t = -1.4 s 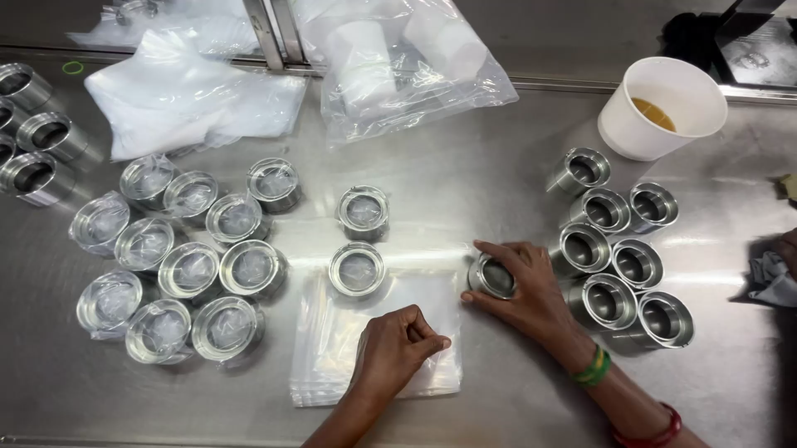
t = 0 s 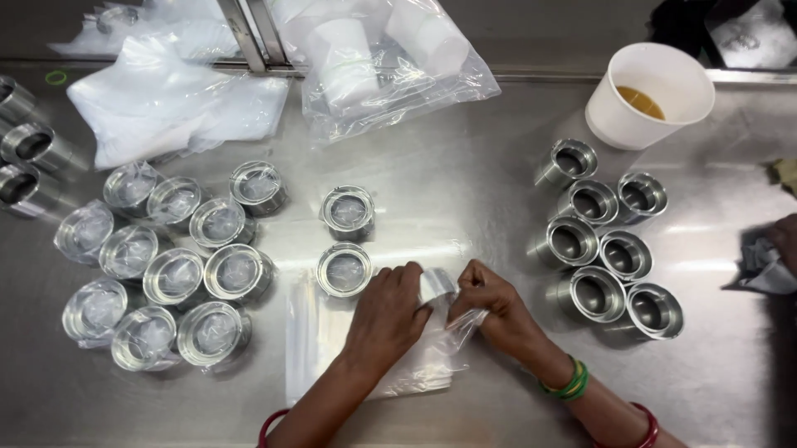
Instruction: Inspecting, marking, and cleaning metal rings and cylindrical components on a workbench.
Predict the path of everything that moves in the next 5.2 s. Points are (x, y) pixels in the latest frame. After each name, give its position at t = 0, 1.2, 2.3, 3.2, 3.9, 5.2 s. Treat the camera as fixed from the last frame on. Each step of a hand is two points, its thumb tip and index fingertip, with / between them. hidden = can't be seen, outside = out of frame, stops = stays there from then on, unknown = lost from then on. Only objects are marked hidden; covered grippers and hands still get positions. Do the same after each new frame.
steel ring: (435, 286) (334, 191) (262, 214) stops
bagged steel ring: (347, 213) (319, 213) (278, 240) stops
steel ring: (568, 243) (568, 243) (536, 262) (438, 307) (445, 286) (437, 216)
left hand: (427, 310)/(416, 284) (445, 330)/(433, 315) (431, 323)/(423, 316) (427, 281)/(414, 304) (437, 310)/(427, 281) (416, 335)/(422, 331)
right hand: (464, 315)/(451, 324) (330, 234)/(323, 153) (510, 287)/(522, 228) (430, 361)/(435, 281) (462, 301)/(469, 302) (469, 210)/(471, 201)

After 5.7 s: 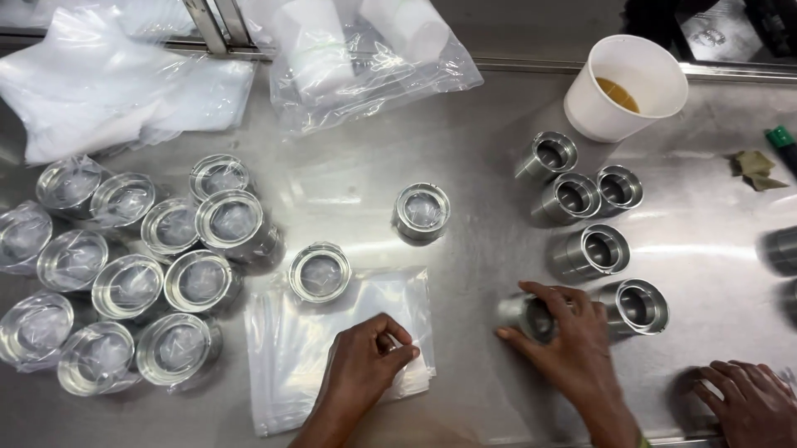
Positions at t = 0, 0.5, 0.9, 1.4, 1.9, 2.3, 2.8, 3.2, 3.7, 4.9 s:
steel ring: (529, 317) (420, 331) (431, 344) (429, 305) (454, 287) (421, 204) (412, 201) stops
steel ring: (549, 157) (549, 157) (549, 157) (549, 157) (549, 157) (549, 157) (531, 153) (479, 284) (395, 328) (438, 281)
left hand: (413, 352)/(401, 348) (396, 331)/(385, 340) (424, 320)/(429, 343) (424, 324)/(407, 300) (461, 360)/(427, 302) (410, 352)/(407, 347) (398, 351)/(376, 352) (398, 327)/(393, 332) (379, 324)/(367, 334) (440, 336)/(419, 304)
right hand: (506, 345)/(527, 289) (422, 316)/(429, 295) (428, 370)/(422, 298) (439, 343)/(443, 341) (444, 290)/(451, 270) (420, 183)/(422, 177) (499, 146)/(527, 126) (449, 306)/(461, 245) (399, 307)/(405, 265) (427, 317)/(440, 263)

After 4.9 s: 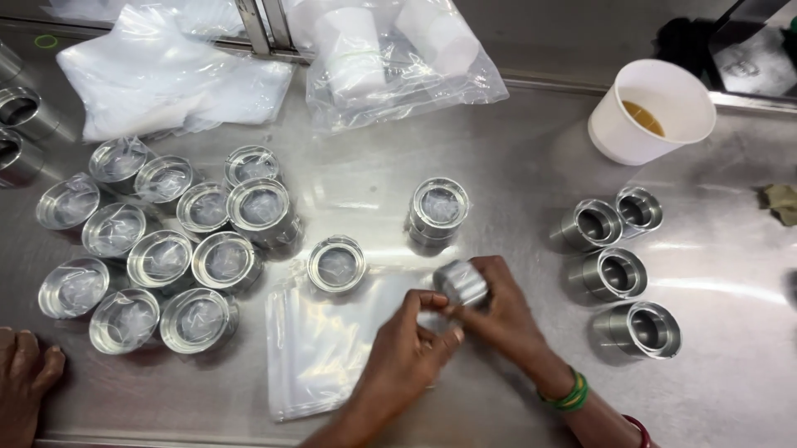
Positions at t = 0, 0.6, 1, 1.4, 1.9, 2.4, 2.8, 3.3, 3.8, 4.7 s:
steel ring: (461, 284) (487, 230) (492, 220) (492, 220) (492, 220) (492, 220) (492, 220) (492, 220) (475, 236) (284, 189)
steel ring: (590, 225) (590, 225) (537, 273) (470, 315) (399, 324) (413, 319) (428, 293) (497, 250) (485, 215) (275, 161)
left hand: (460, 337)/(441, 304) (403, 344)/(410, 325) (425, 345)/(396, 353) (412, 332)/(412, 342) (392, 307)/(388, 324) (402, 353)/(394, 300) (432, 309)/(410, 279) (420, 295)/(409, 273) (399, 297)/(394, 280) (410, 326)/(401, 311)
right hand: (447, 318)/(465, 266) (488, 195)/(494, 184) (503, 279)/(525, 226) (462, 330)/(482, 269) (418, 345)/(425, 295) (442, 332)/(429, 306) (457, 327)/(435, 303) (499, 226)/(508, 209) (461, 260)/(499, 175) (291, 216)/(283, 139)

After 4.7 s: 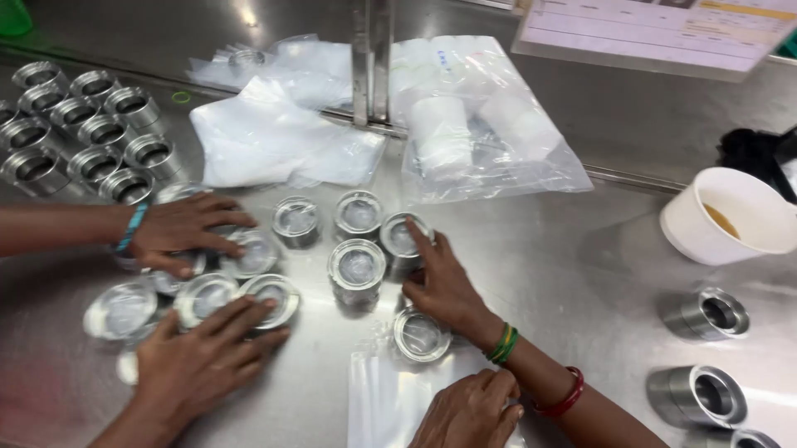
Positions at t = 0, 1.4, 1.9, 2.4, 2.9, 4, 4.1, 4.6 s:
bagged steel ring: (422, 333) (422, 333) (422, 333) (422, 333) (422, 333) (395, 392) (386, 400) (391, 410)
steel ring: (402, 260) (438, 273) stops
steel ring: (406, 236) (439, 249) stops
steel ring: (701, 397) (599, 407) (529, 435) (535, 440) (527, 396) (509, 302) stops
steel ring: (710, 315) (710, 315) (710, 315) (710, 315) (710, 315) (710, 315) (710, 315) (728, 308)
left hand: (516, 415)/(506, 396) outside (509, 434)/outside (588, 442)/outside (543, 419)/(518, 390) (433, 435)/(400, 339) (426, 445)/(391, 357) outside/(531, 432)
right hand: (407, 286)/(410, 217) (582, 442)/(597, 374) outside/(529, 385) outside/(539, 401) (567, 443)/(547, 434) (502, 279)/(511, 275) (497, 273)/(506, 272) (681, 293)/(719, 298)

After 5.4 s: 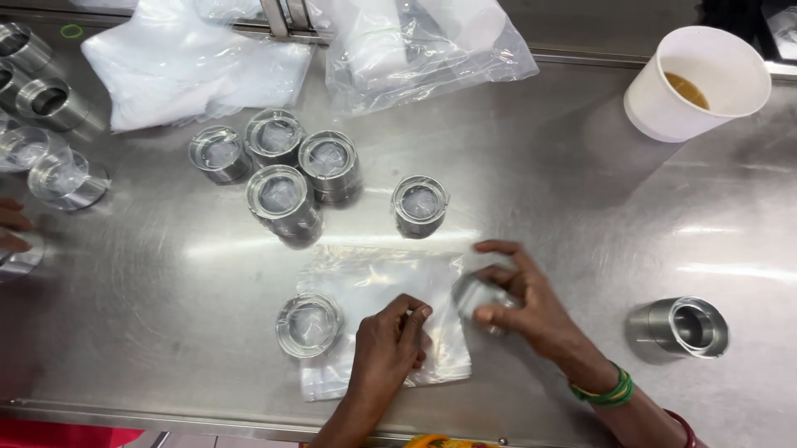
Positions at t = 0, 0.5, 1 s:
steel ring: (483, 300) (395, 319) (438, 298)
left hand: (430, 310)/(428, 316) (432, 289)/(429, 307) (429, 323)/(416, 293)
right hand: (477, 313)/(480, 251) (431, 354)/(424, 278) (457, 326)/(454, 322)

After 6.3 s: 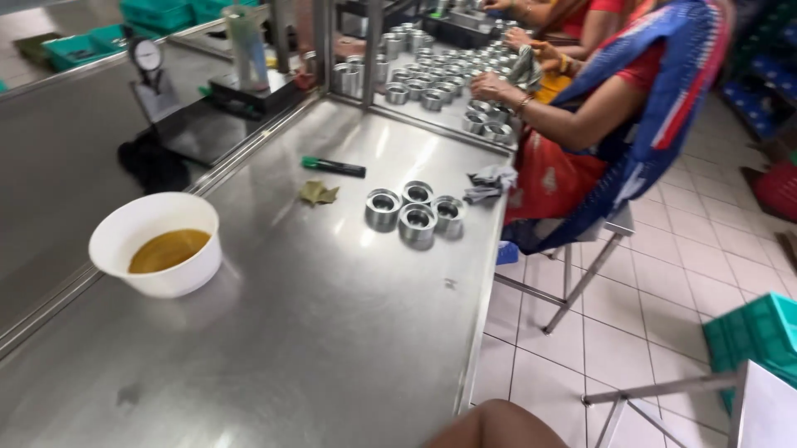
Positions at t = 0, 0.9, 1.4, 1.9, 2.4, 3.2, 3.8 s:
group of four steel rings: (416, 212) (416, 212) (416, 212) (391, 214) (277, 396) (298, 380) (298, 377)
black marker with green cap: (334, 167) (334, 167) (334, 167) (334, 167) (334, 167) (332, 164) (333, 215)

